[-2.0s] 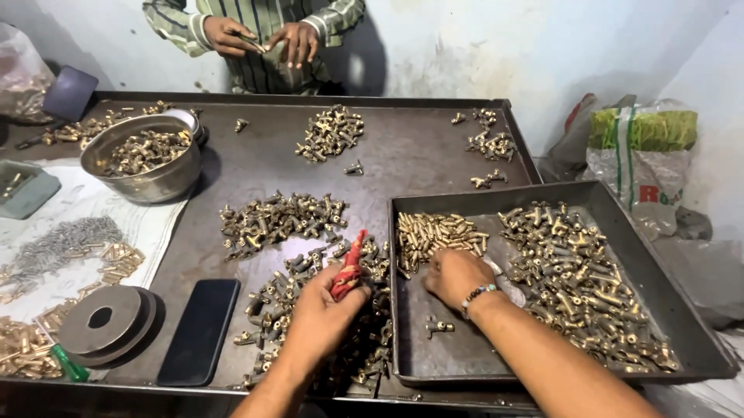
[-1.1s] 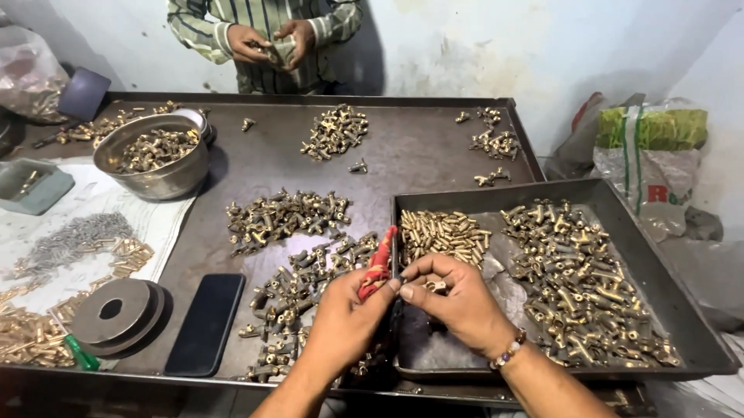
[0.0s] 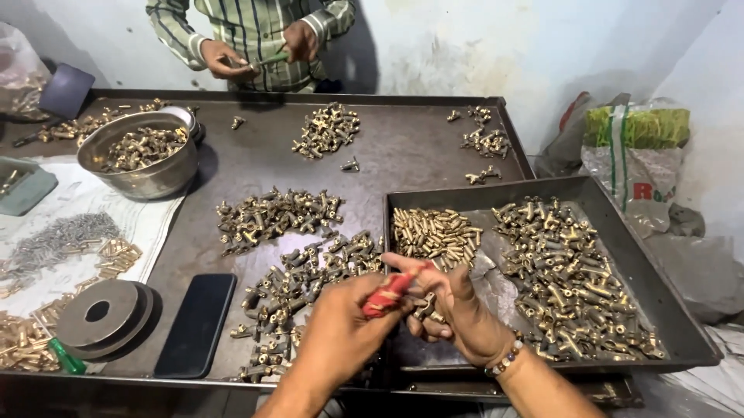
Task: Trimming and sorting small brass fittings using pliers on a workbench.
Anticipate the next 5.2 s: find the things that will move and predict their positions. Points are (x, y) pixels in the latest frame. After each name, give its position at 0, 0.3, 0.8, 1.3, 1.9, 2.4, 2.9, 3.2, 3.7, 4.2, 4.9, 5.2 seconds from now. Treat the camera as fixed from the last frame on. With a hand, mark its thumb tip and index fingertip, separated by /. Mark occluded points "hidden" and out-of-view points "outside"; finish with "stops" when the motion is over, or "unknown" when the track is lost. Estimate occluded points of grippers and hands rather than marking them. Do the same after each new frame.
red cloth-wrapped hand tool: (389, 293) (405, 297) (411, 295) (335, 191) (334, 201) (350, 297) (345, 291) (379, 255) (403, 268) (402, 274) (396, 254) (382, 255)
flanged brass fitting: (435, 323) (435, 323) (435, 323) (435, 323) (435, 323) (433, 320) (419, 294) (436, 264) hidden hidden (457, 281) (467, 279)
left hand: (401, 309)/(398, 296) (397, 312)/(395, 299) (403, 315)/(395, 305) (336, 201)/(327, 194) (329, 207)/(323, 204) (339, 307)/(334, 300) (343, 305)/(338, 295) (393, 275)/(383, 270) (416, 287)/(409, 284) (411, 301)/(404, 287) (401, 274)/(395, 258) (401, 275)/(394, 265)
right hand: (473, 269)/(387, 259) (453, 282)/(392, 257) (408, 324)/(403, 239) (440, 260)/(447, 216) (432, 274)/(431, 260) (433, 330)/(434, 313) (432, 303)/(425, 291) (438, 282)/(431, 267) (445, 250)/(446, 248) (440, 274)/(445, 260) (425, 288)/(411, 278) (436, 279)/(420, 266)

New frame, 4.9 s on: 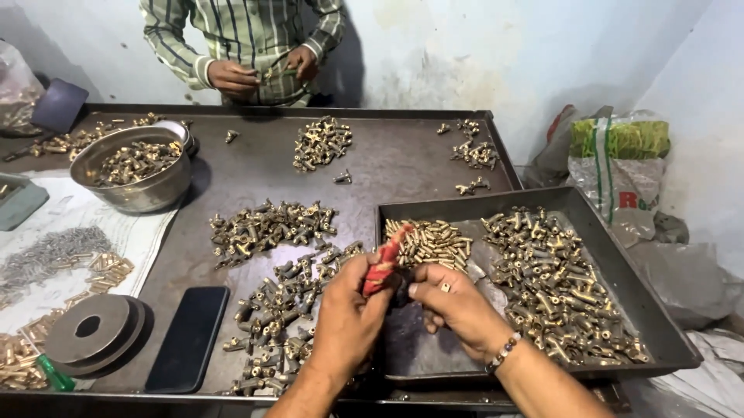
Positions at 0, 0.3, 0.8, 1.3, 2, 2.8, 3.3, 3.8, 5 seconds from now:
red cloth-wrapped hand tool: (385, 262) (371, 263) (395, 278) (380, 274) (379, 288) (400, 286) (401, 287) (399, 293) (316, 199)
flanged brass fitting: (445, 288) (456, 286) (447, 286) (451, 294) (445, 299) (426, 307) (424, 300) (420, 302) hidden
small brass pin: hidden hidden hidden (406, 289) (411, 313) hidden hidden hidden hidden
left hand: (390, 282)/(384, 266) (389, 283)/(383, 273) (401, 294)/(393, 278) (394, 294)/(402, 303) (399, 310)/(403, 300) (405, 304)/(394, 291) (407, 305)/(393, 296) (407, 310)/(392, 303) (307, 208)/(303, 204)
right hand: (413, 295)/(401, 285) (424, 286)/(409, 274) (417, 283)/(414, 276) (416, 290)/(409, 279) (409, 295)/(393, 272) (440, 261)/(396, 291) (445, 259)/(397, 290) (445, 259)/(394, 279) (410, 291)/(406, 276)

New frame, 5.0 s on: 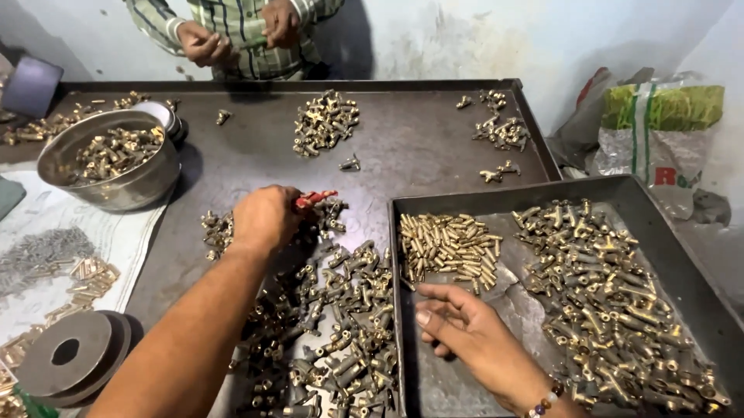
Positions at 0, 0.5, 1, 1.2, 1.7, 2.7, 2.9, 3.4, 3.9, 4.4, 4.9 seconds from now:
red cloth-wrapped hand tool: (312, 200) (296, 257) (320, 311) (316, 305) (377, 307) (421, 340) (398, 307) (372, 323) (398, 345) (415, 340) (425, 345)
flanged brass fitting: hidden hidden hidden hidden (458, 322) (477, 336) (470, 347) (511, 314) (459, 354) (443, 352) (447, 348)
left hand: (302, 212)/(297, 205) (298, 279)/(288, 269) (315, 331)/(295, 316) (318, 329)/(295, 315) (400, 336)/(404, 337) (421, 361)/(418, 339) (415, 334)/(411, 331) (403, 349)/(393, 354) (417, 363)/(404, 349) (426, 364)/(407, 353) (437, 363)/(422, 345)
right hand: (426, 319)/(420, 294) (419, 325)/(409, 303) (418, 330)/(410, 311) (412, 344)/(406, 304) (430, 337)/(422, 313) (438, 352)/(425, 343) (434, 362)/(435, 347) (467, 309)/(460, 312) (466, 318)/(426, 327) (492, 314)/(411, 328) (482, 313)/(413, 324)

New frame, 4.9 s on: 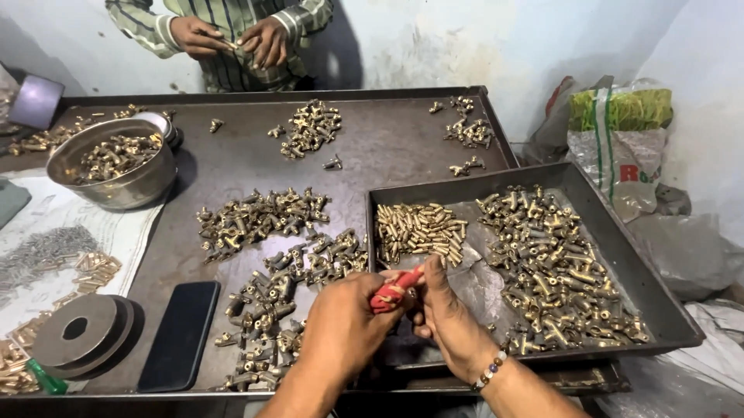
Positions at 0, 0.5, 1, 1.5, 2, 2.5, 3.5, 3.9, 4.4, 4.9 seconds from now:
red cloth-wrapped hand tool: (394, 291) (393, 295) (324, 188) (315, 198) (327, 272) (364, 261) (361, 290) (359, 291) (354, 295) (361, 286)
flanged brass fitting: (413, 295) (375, 258) (345, 229) (322, 206) hidden hidden hidden hidden hidden hidden
left hand: (404, 304)/(392, 293) (393, 312)/(397, 289) (315, 194)/(311, 191) (307, 208)/(305, 204) (314, 278)/(308, 272) (375, 289)/(372, 279) (375, 314)/(372, 296) (373, 315)/(373, 289) (371, 317)/(366, 293) (363, 304)/(352, 300)
right hand: (437, 259)/(386, 282) (443, 258)/(391, 271) (415, 269)/(394, 268) (397, 293)/(385, 285) (391, 295)/(380, 288) (395, 303)/(389, 286) (404, 277)/(400, 262) (381, 253)/(384, 252) (387, 265)/(395, 261) (384, 282)/(381, 283)

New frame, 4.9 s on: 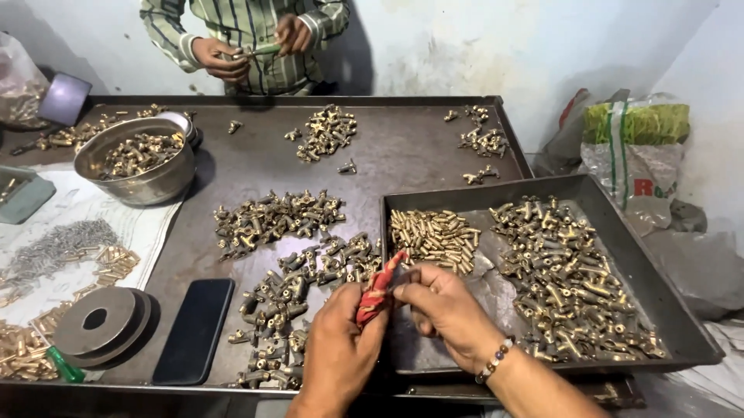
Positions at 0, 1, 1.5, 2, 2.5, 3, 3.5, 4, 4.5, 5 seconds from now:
red cloth-wrapped hand tool: (379, 290) (356, 293) (395, 309) (396, 311) (402, 299) (361, 241) (310, 197) (310, 256) (298, 276) (364, 245)
flanged brass fitting: hidden (456, 302) (437, 327) (425, 308) (424, 305) (388, 254) hidden hidden hidden hidden
left hand: (381, 308)/(370, 303) (362, 312)/(353, 302) (386, 316)/(391, 298) (402, 322)/(401, 300) (406, 309)/(404, 286) (378, 259)/(367, 251) (306, 204)/(299, 198) (301, 267)/(293, 263) (292, 291)/(286, 278) (383, 264)/(373, 270)
right hand: (401, 287)/(397, 289) (417, 301)/(421, 298) (420, 296)/(411, 302) (428, 291)/(419, 287) (429, 289)/(417, 288) (420, 248)/(406, 241) (430, 256)/(431, 230) (416, 274)/(414, 254) (406, 292)/(399, 271) (458, 234)/(434, 230)

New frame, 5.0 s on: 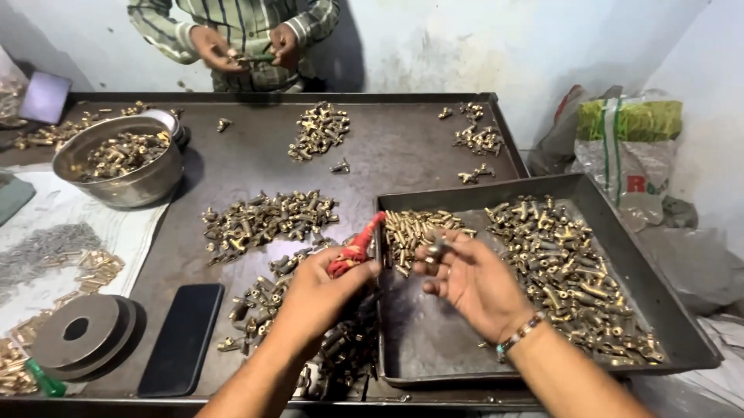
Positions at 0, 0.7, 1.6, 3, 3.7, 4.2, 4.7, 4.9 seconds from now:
red cloth-wrapped hand tool: (353, 250) (339, 276) (344, 270) (374, 284) (347, 248) (319, 198) (319, 261) (320, 270)
flanged brass fitting: (435, 248) hidden (438, 291) (411, 310) (370, 264) hidden hidden hidden
left hand: (373, 270)/(364, 276) (363, 301)/(351, 293) (369, 287)/(371, 284) (397, 300)/(399, 279) (358, 269)/(352, 262) (308, 205)/(307, 197) (317, 277)/(306, 267) (311, 284)/(302, 274)
right hand: (451, 239)/(426, 233) (409, 274)/(411, 267) (401, 298)/(402, 290) (418, 285)/(385, 279) (405, 265)/(403, 232) (414, 267)/(412, 249) (408, 278)/(405, 263) (405, 286)/(401, 268)

